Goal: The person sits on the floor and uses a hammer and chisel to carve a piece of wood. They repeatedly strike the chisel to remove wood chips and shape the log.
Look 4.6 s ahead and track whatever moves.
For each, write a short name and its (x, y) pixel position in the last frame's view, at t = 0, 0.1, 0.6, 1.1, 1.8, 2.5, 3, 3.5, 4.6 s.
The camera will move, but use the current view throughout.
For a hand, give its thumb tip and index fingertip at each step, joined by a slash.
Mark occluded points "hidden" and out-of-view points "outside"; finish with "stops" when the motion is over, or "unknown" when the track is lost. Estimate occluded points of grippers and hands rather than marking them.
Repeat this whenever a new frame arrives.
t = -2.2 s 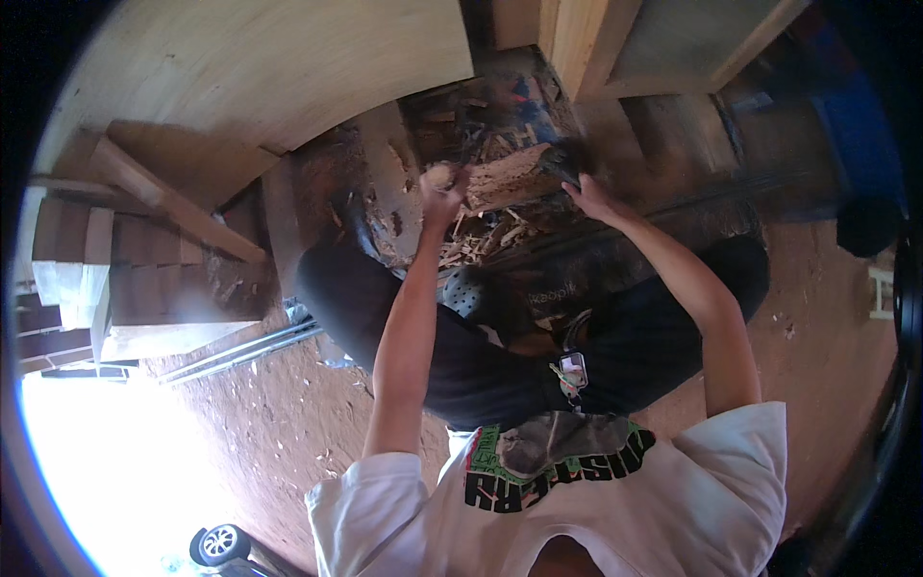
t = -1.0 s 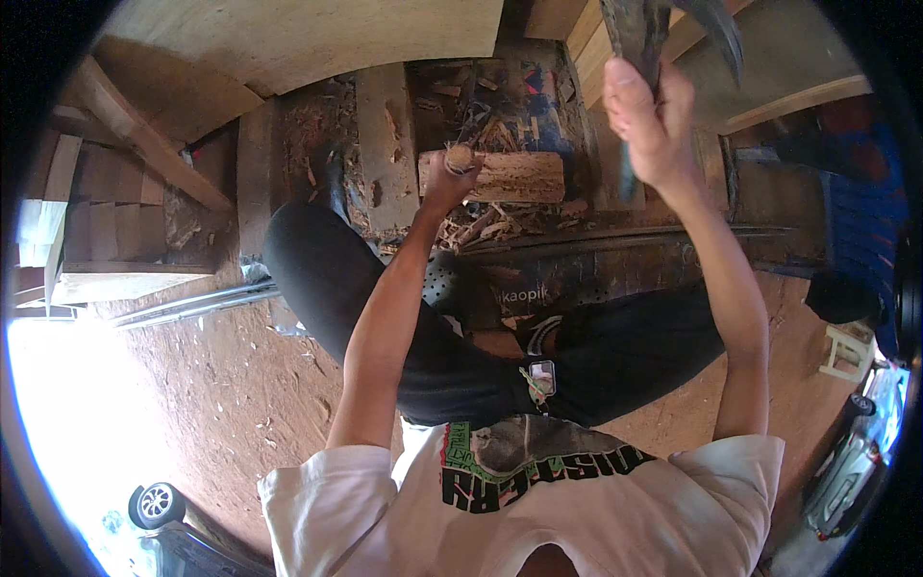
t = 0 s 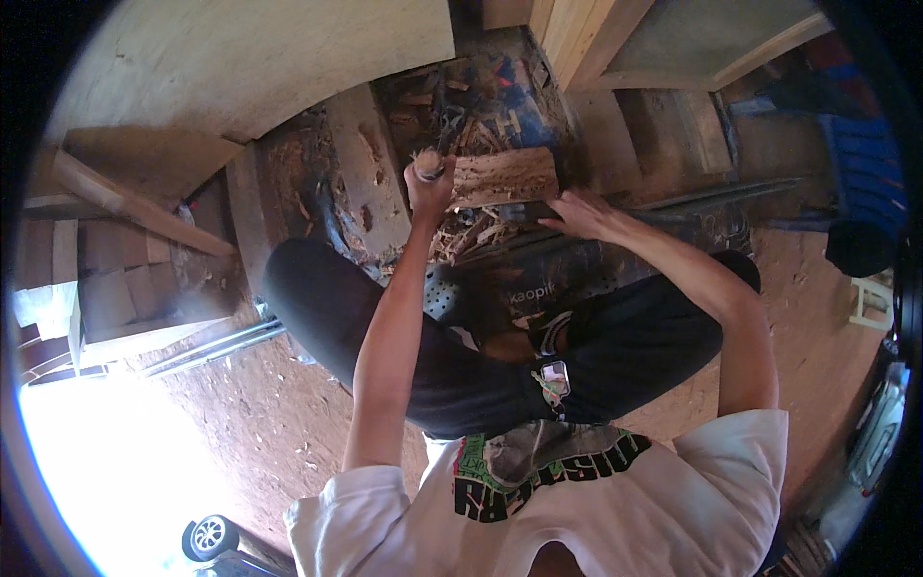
claw hammer: (539, 213) (536, 215) (555, 158) (533, 117) (541, 145) (523, 170) (523, 171) (622, 171) (532, 178)
wooden-handled chisel: (428, 166) (428, 166) (436, 157) (454, 158) (412, 165) (408, 158) (437, 163) (454, 169) (403, 160)
rough wooden log: (493, 177) (493, 177) (491, 144) (476, 164) stops
left hand: (452, 158)/(423, 158) (452, 157)/(422, 157) (461, 147)/(446, 149) (478, 152)/(457, 151) (436, 150)/(430, 158) (429, 141)/(419, 149) (462, 154)/(442, 152) (474, 168)/(460, 159) (424, 145)/(409, 147)
right hand: (543, 219)/(556, 205) (547, 219)/(559, 205) (553, 167)/(572, 168) (529, 141)/(529, 124) (534, 157)/(542, 157) (522, 182)/(541, 171) (524, 182)/(540, 177) (565, 190)/(559, 175) (530, 191)/(552, 190)

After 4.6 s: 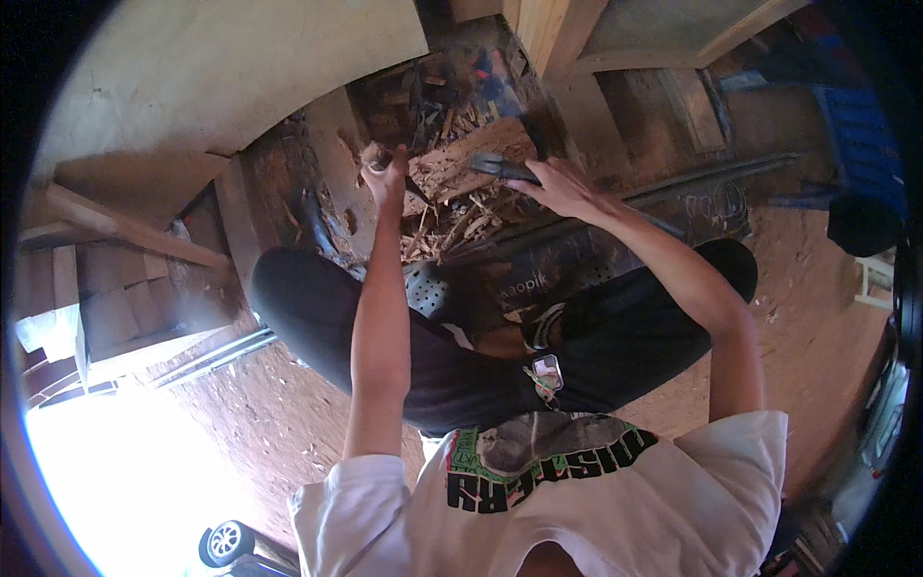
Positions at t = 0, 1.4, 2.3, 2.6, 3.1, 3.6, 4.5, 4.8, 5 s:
claw hammer: (513, 172) (522, 178) (516, 171) (520, 124) (496, 150) (517, 138) (504, 177) (498, 182) (498, 184)
wooden-handled chisel: (384, 163) (450, 191) (408, 166) (423, 166) (462, 197) (379, 181) (409, 184) (396, 185) (393, 185)
left hand: (403, 146)/(389, 149) (460, 180)/(447, 180) (429, 152)/(411, 156) (451, 157)/(429, 154) (465, 198)/(456, 196) (394, 161)/(380, 169) (427, 174)/(410, 175) (413, 170)/(398, 174) (407, 172)/(394, 175)
right hand: (512, 185)/(535, 182) (523, 192)/(541, 178) (517, 187)/(537, 169) (512, 150)/(517, 137) (493, 169)/(507, 159) (512, 156)/(524, 164) (501, 191)/(515, 185) (497, 197)/(518, 194) (496, 199)/(521, 197)

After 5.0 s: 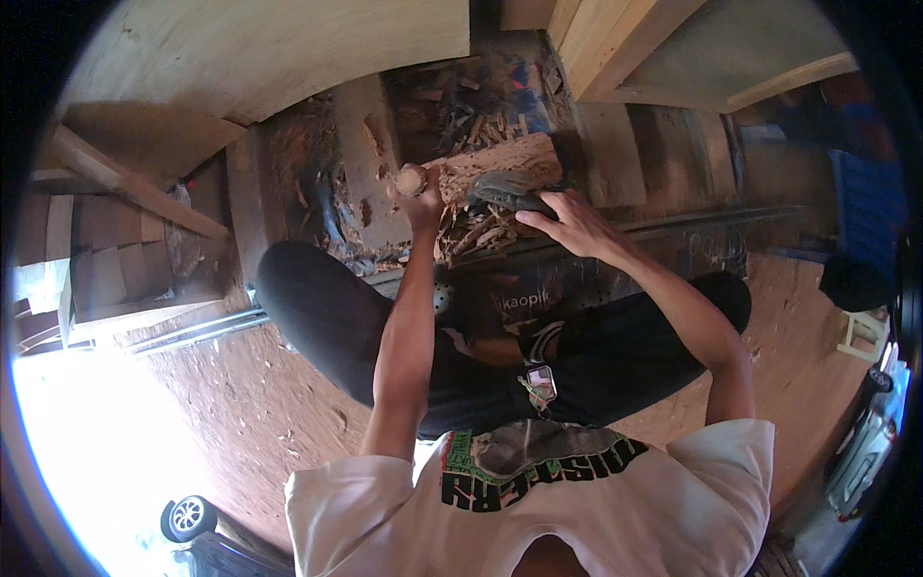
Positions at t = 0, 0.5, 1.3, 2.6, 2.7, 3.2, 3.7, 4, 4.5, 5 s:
claw hammer: (524, 199) (515, 195) (486, 178) (496, 158) (501, 139) (498, 137) (516, 131) (633, 144) (602, 144) (564, 115)
wooden-handled chisel: (412, 182) (406, 185) (395, 181) (409, 176) (420, 174) (438, 172) (454, 177) (461, 171) stops
left hand: (428, 170)/(415, 172) (423, 168)/(414, 174) (406, 156)/(409, 169) (432, 161)/(422, 169) (444, 163)/(431, 170) (462, 156)/(443, 155) (472, 165)/(465, 156) (475, 171)/(459, 162) (478, 169)/(469, 165) (476, 170)/(461, 165)
right hand: (523, 214)/(542, 214) (510, 211)/(526, 205) (483, 195)/(493, 187) (486, 175)/(503, 172) (492, 164)/(509, 167) (488, 156)/(514, 153) (506, 144)/(531, 160) (576, 173)/(576, 176) (540, 170)/(539, 163) (528, 154)/(543, 168)

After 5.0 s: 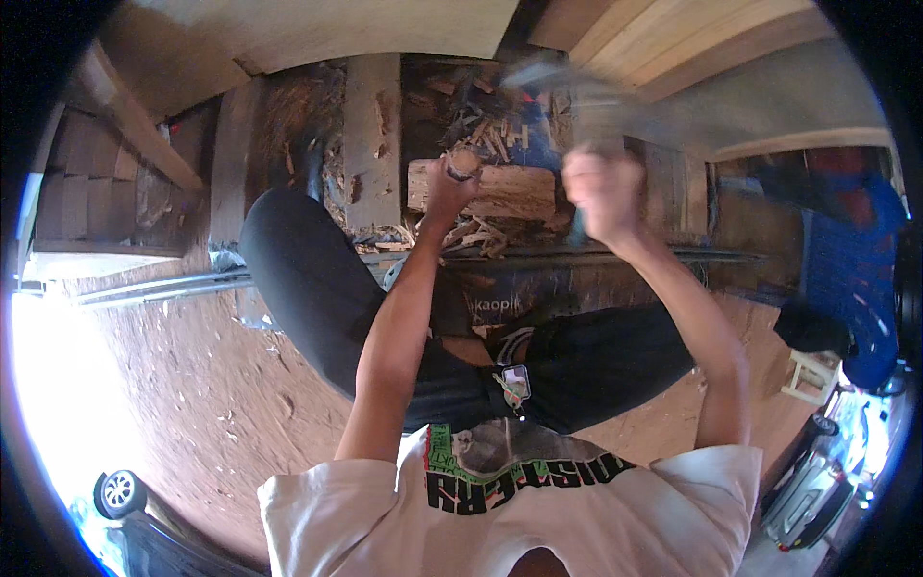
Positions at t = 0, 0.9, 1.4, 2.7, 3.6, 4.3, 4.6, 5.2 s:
claw hammer: (596, 133) (553, 187) (524, 191) (517, 188) (520, 190) (518, 189) (521, 181) (519, 188)
wooden-handled chisel: (463, 163) (429, 147) (404, 148) (420, 166) (419, 164) (422, 164) (424, 171) (454, 172)
left hand: (478, 168)/(464, 160) (458, 140)/(430, 134) (405, 124)/(392, 129) (454, 163)/(443, 167) (446, 159)/(442, 164) (447, 161)/(444, 164) (457, 170)/(450, 160) (483, 179)/(473, 160)
right hand: (560, 159)/(562, 176) (546, 198)/(559, 201) (523, 202)/(536, 205) (514, 200)/(524, 209) (516, 201)/(525, 210) (516, 202)/(523, 208) (517, 191)/(528, 189) (523, 205)/(526, 178)

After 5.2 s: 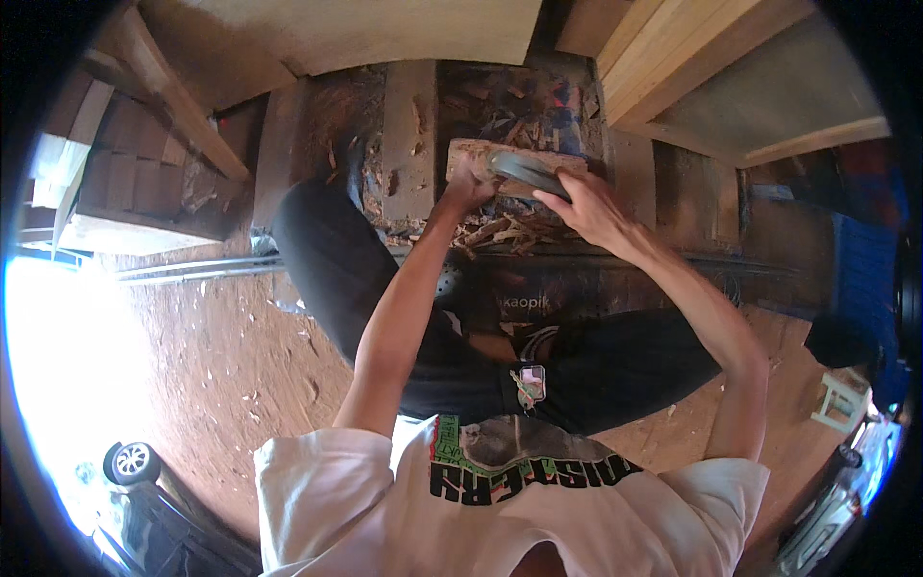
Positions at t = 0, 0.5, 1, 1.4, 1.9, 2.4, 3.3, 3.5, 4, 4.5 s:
claw hammer: (539, 177) (535, 178) (527, 172) (579, 148) (574, 171) (567, 182) (555, 209) (564, 212) (576, 216) (582, 206)
wooden-handled chisel: (483, 167) (469, 158) (465, 161) (445, 156) (453, 157) (453, 164) (438, 143) (418, 133) stops
left hand: (511, 174)/(502, 157) (498, 162)/(493, 149) (488, 173)/(483, 163) (475, 153)/(466, 162) (482, 153)/(476, 158) (482, 160)/(474, 163) (461, 126)/(456, 140) (442, 114)/(437, 129) (442, 121)/(435, 131) (455, 123)/(443, 132)
right hand: (542, 192)/(547, 169) (535, 188)/(540, 176) (528, 190)/(543, 186) (574, 162)/(572, 168) (569, 180)/(570, 188) (561, 194)/(570, 197) (555, 218)/(574, 216) (569, 221)/(587, 220) (582, 223)/(599, 219) (582, 214)/(600, 217)

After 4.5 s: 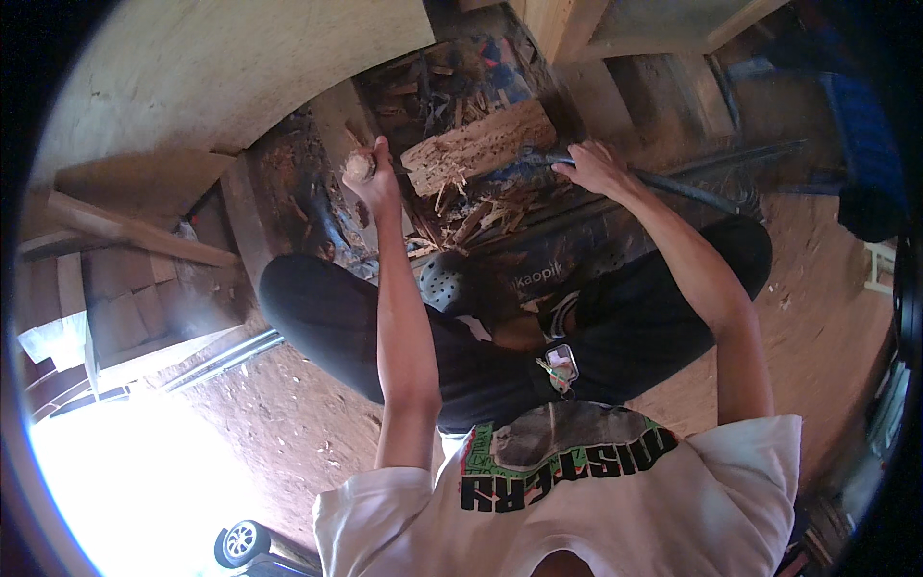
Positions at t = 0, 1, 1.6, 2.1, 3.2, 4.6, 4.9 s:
claw hammer: (555, 159) (548, 169) (507, 101) (350, 49) (415, 125) (492, 154) (490, 153)
wooden-handled chisel: (362, 167) (361, 150) (368, 141) (375, 137) (411, 151) (373, 168) (375, 167)
left hand: (385, 138)/(379, 153) (387, 127)/(384, 145) (383, 119)/(383, 136) (384, 122)/(388, 133) (416, 147)/(409, 144) (347, 139)/(348, 146) (353, 134)/(352, 142)
right hand: (559, 168)/(578, 162) (548, 179)/(573, 175) (495, 123)/(520, 122) (347, 89)/(384, 84) (415, 129)/(446, 122) (497, 169)/(514, 174) (497, 167)/(512, 169)

